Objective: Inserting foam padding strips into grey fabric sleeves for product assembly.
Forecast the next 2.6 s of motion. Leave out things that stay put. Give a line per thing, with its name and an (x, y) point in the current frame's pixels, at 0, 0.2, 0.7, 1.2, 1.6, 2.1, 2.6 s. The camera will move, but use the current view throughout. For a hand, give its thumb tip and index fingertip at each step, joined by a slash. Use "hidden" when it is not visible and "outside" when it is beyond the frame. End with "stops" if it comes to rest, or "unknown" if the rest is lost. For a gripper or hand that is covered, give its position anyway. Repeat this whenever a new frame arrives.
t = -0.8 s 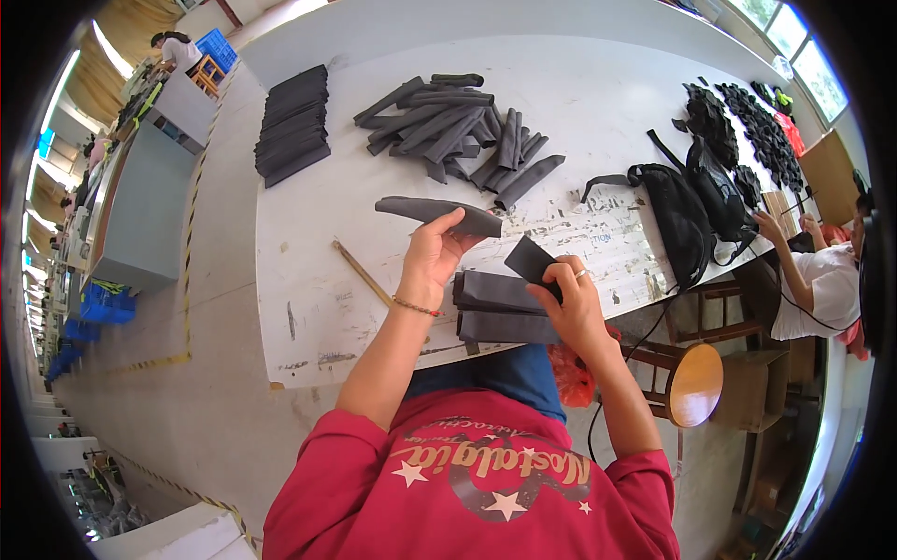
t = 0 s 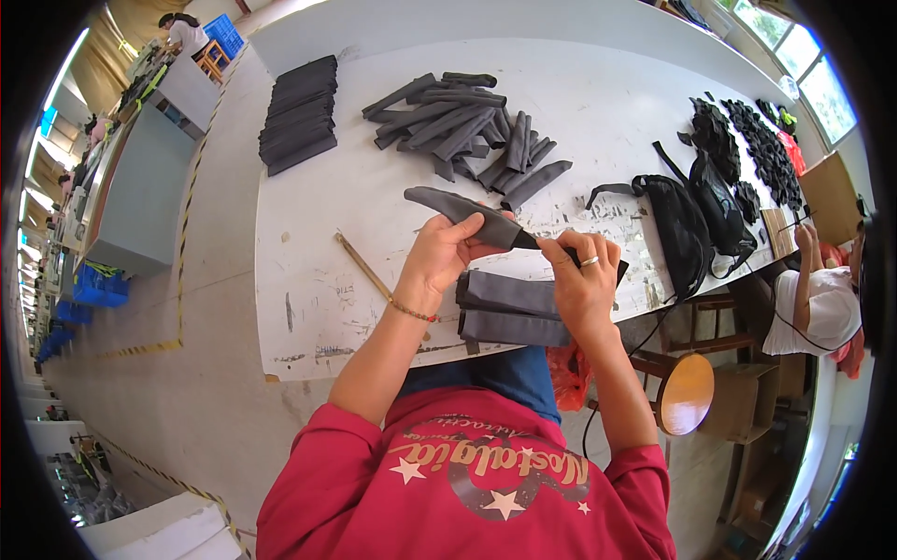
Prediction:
grey fabric sleeve: (465, 214) (462, 214) (436, 213) (442, 229) (438, 224) (441, 225) (471, 238)
black foam padding strip: (568, 253) (550, 251) (497, 264) hidden hidden hidden hidden
left hand: (479, 211)/(494, 209) (489, 216)/(496, 206) (490, 221)/(512, 224) (484, 223)/(506, 220) (464, 217)/(491, 213) (464, 213)/(495, 202) (436, 207)/(450, 197)
right hand: (554, 258)/(546, 241) (533, 256)/(534, 228) (500, 276)/(506, 254) (511, 282)/(517, 269) (506, 278)/(514, 273) (501, 263)/(510, 260) (534, 254)/(536, 252)

